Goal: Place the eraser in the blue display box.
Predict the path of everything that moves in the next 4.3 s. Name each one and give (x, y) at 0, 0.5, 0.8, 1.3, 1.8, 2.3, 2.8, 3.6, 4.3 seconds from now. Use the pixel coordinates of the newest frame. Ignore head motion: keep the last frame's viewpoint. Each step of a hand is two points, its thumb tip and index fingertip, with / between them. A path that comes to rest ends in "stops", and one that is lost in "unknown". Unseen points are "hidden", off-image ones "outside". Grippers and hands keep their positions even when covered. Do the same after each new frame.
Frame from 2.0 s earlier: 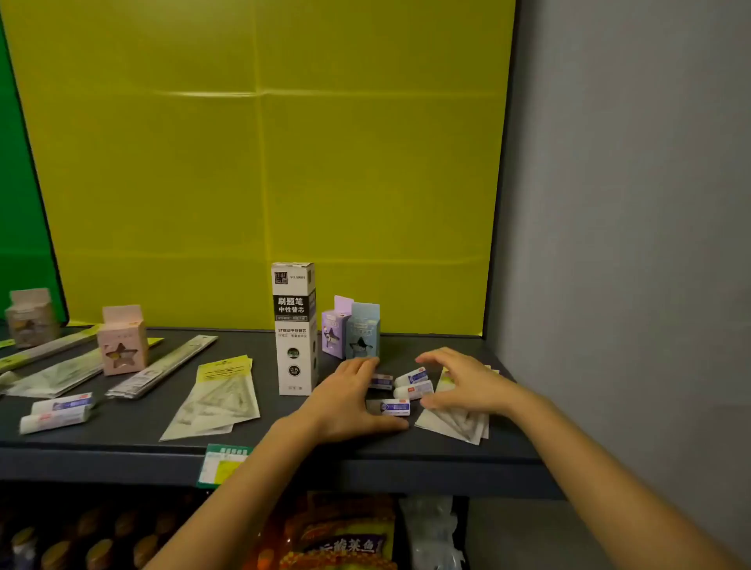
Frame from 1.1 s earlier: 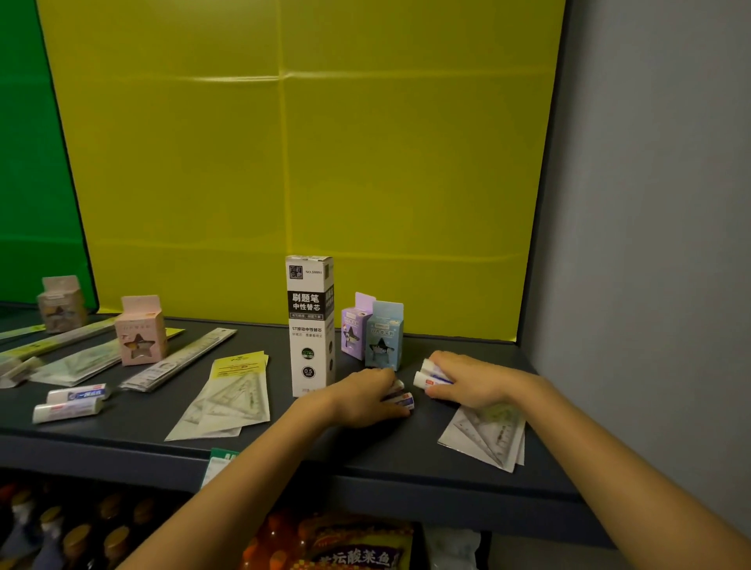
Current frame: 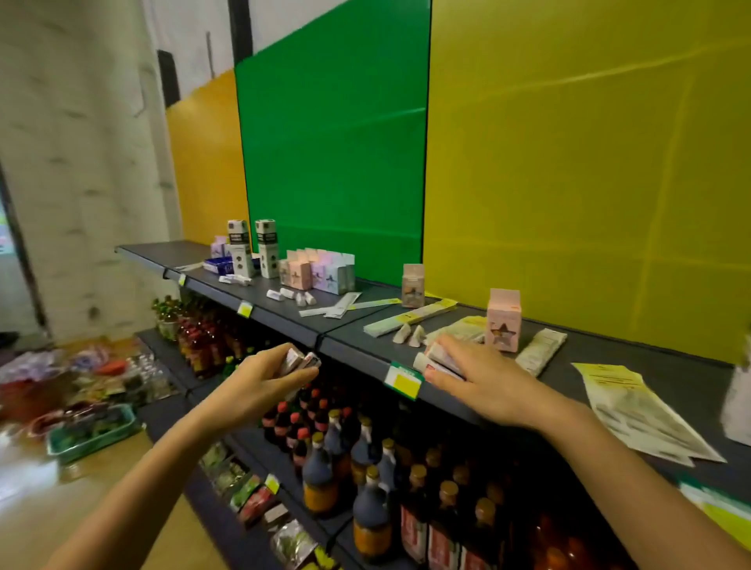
pair of white erasers: (298, 362) (148, 338) (139, 312) (121, 280) (129, 256) (191, 242) (234, 247) (245, 253) (243, 253)
pair of white erasers: (439, 362) (256, 312) (218, 288) (186, 268) (185, 248) (225, 239) (244, 243) (252, 255) (252, 255)
left hand: (317, 369)/(290, 380) (163, 343)/(150, 348) (152, 315)/(144, 321) (129, 280)/(125, 287) (134, 259)/(134, 260) (194, 245)/(194, 247) (234, 251)/(235, 251) (243, 255)/(244, 256) (241, 253)/(242, 254)
right hand: (418, 369)/(433, 366) (243, 312)/(259, 319) (204, 286)/(218, 289) (177, 267)/(189, 270) (176, 247)/(187, 253) (217, 237)/(229, 239) (240, 243)/(243, 245) (248, 252)/(252, 253) (246, 252)/(252, 252)

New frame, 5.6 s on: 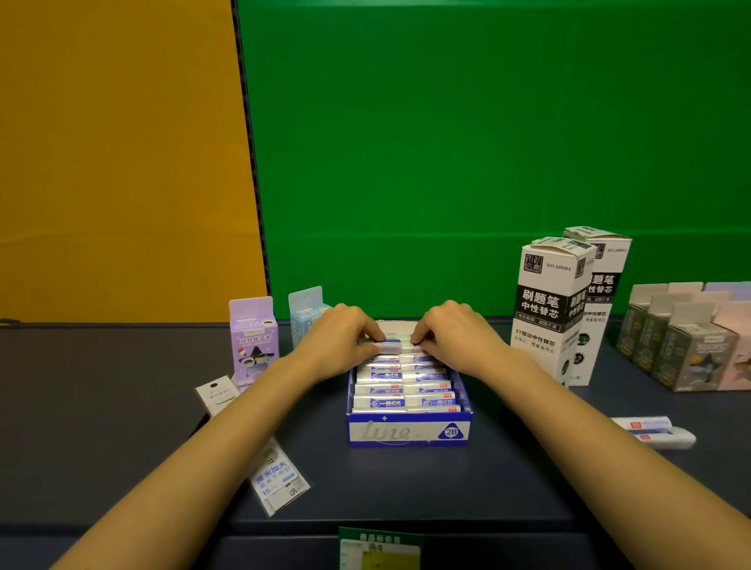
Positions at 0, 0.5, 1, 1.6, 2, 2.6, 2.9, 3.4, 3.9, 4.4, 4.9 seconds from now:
pair of white erasers: (576, 451) (576, 451) (576, 451) (576, 451) (596, 446) (584, 445) (495, 419) (328, 351) (346, 330) (375, 337) (375, 344)
pair of white erasers: (655, 433) (655, 433) (655, 433) (655, 433) (636, 424) (660, 408) (612, 398) (429, 335) (419, 343) (418, 348) (421, 350)
left hand: (382, 343)/(385, 335) (369, 343)/(383, 343) (392, 345)/(400, 338) (644, 478)/(615, 411) (630, 462)/(586, 427) (628, 466)/(600, 410) (549, 436)/(516, 389) (340, 341)/(340, 339) (356, 330)/(349, 331) (381, 343)/(375, 332) (382, 350)/(380, 342)
right hand: (423, 334)/(408, 336) (424, 337)/(408, 337) (441, 342)/(416, 337) (657, 443)/(619, 387) (648, 438)/(629, 418) (657, 429)/(667, 422) (606, 418)/(608, 414) (414, 343)/(416, 333) (407, 347)/(411, 339) (408, 351)/(409, 338) (418, 348)/(414, 344)

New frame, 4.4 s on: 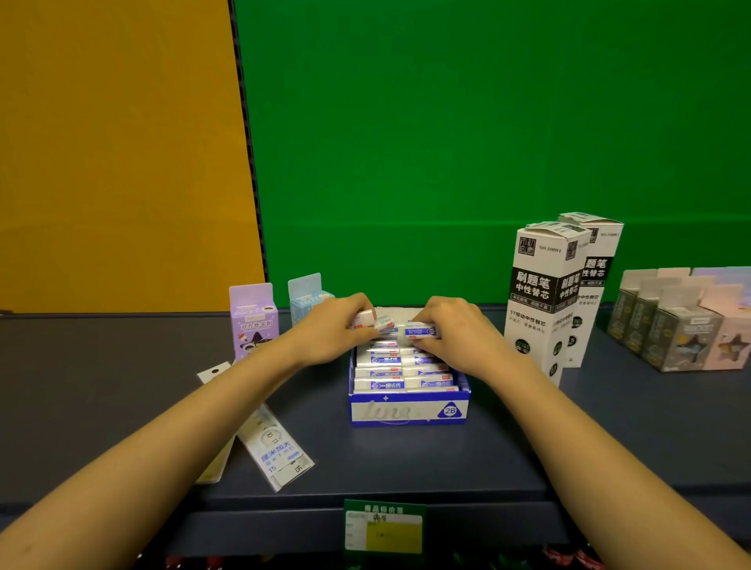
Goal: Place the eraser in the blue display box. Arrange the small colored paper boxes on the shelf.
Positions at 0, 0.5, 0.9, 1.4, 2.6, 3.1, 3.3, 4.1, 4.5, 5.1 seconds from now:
pair of white erasers: (374, 322) (373, 329) (374, 329) (379, 331) (385, 340) (387, 340) (387, 341) (386, 343) (387, 343) (377, 338)
left hand: (380, 327)/(374, 317) (381, 335)/(379, 327) (383, 335)/(375, 330) (383, 331)/(390, 317) (391, 336)/(395, 330) (387, 338)/(392, 330) (387, 340)/(391, 333) (383, 341)/(392, 333) (386, 342)/(392, 340) (357, 334)/(363, 320)
right hand: (407, 335)/(407, 323) (416, 332)/(412, 329) (422, 326)/(414, 324) (412, 331)/(397, 326) (424, 341)/(410, 331) (422, 342)/(411, 330) (422, 344)/(411, 331) (419, 345)/(411, 335) (419, 343)/(411, 335) (404, 329)/(391, 314)

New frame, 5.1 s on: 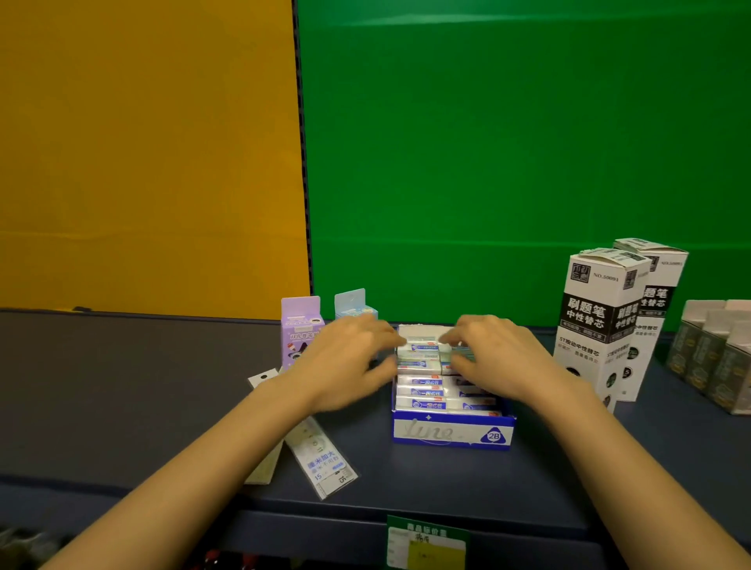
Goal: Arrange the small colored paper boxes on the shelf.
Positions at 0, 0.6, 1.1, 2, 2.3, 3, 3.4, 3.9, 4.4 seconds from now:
small purple paper box: (302, 333) (301, 338) (304, 283) outside outside outside outside outside outside
small light blue paper box: (353, 307) (352, 329) (373, 280) outside outside outside outside outside outside
left hand: (402, 351)/(406, 338) (311, 357)/(300, 310) (314, 298)/(312, 257) outside outside outside outside outside outside
right hand: (447, 348)/(433, 332) (356, 344)/(358, 295) (367, 276)/(383, 242) outside outside outside outside outside outside

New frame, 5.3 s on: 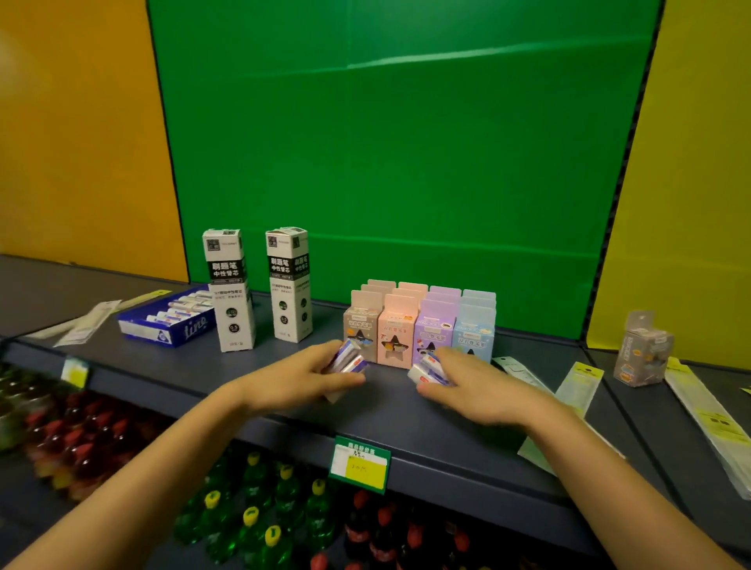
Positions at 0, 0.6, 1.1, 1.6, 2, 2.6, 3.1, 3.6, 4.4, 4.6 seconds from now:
pair of white erasers: (346, 363) (24, 383) (14, 328) (113, 283) (160, 289) (190, 306) (180, 301) (176, 306) (182, 315) (184, 315)
pair of white erasers: (428, 369) (176, 352) (151, 295) (175, 279) (189, 293) (195, 308) (197, 304) (182, 311) stops
left hand: (366, 373)/(365, 365) (18, 376)/(0, 393) (8, 322)/outside (103, 276)/(90, 287) (148, 298)/(141, 297) (168, 311)/(168, 308) (160, 305)/(159, 307) (149, 297)/(164, 297) (154, 308)/(169, 309) (154, 307)/(166, 312)
right hand: (411, 382)/(429, 376) (148, 346)/(174, 352) (124, 293)/(145, 298) (158, 278)/(174, 285) (167, 292)/(186, 291) (178, 305)/(189, 294) (178, 301)/(191, 294) (163, 312)/(174, 297) (173, 314)/(178, 311) (170, 310)/(176, 312)

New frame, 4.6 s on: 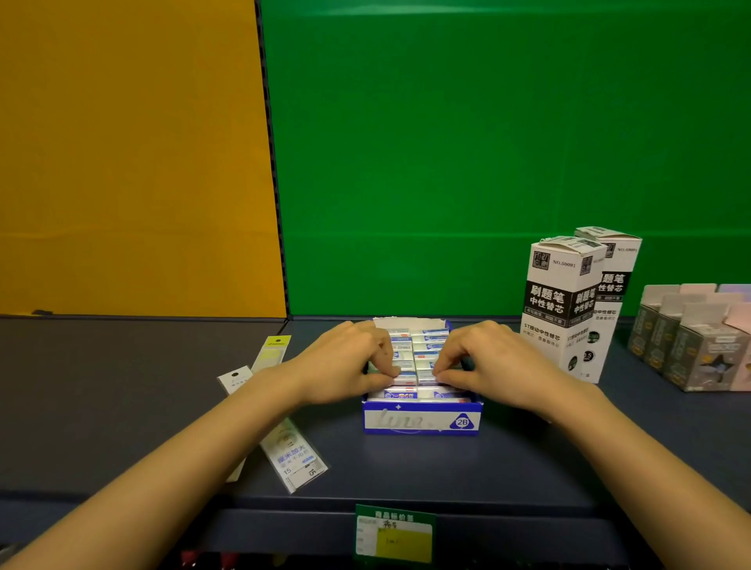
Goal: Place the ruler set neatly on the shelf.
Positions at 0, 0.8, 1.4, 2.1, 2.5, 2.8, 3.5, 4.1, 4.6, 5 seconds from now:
ruler in yellow-labeled sleeve: (268, 362) (268, 362) (245, 404) (294, 313) (666, 365) outside outside outside outside outside
ruler in white sleeve: (278, 435) (269, 430) (309, 359) (442, 343) outside outside outside outside outside outside
left hand: (399, 373)/(401, 374) (225, 397)/(234, 386) (273, 397)/(231, 401) (308, 319)/(310, 321) (680, 377)/(705, 357) outside outside outside outside outside
right hand: (432, 373)/(430, 373) (233, 436)/(292, 420) (278, 355)/(302, 359) (417, 330)/(410, 317) outside outside outside outside outside outside

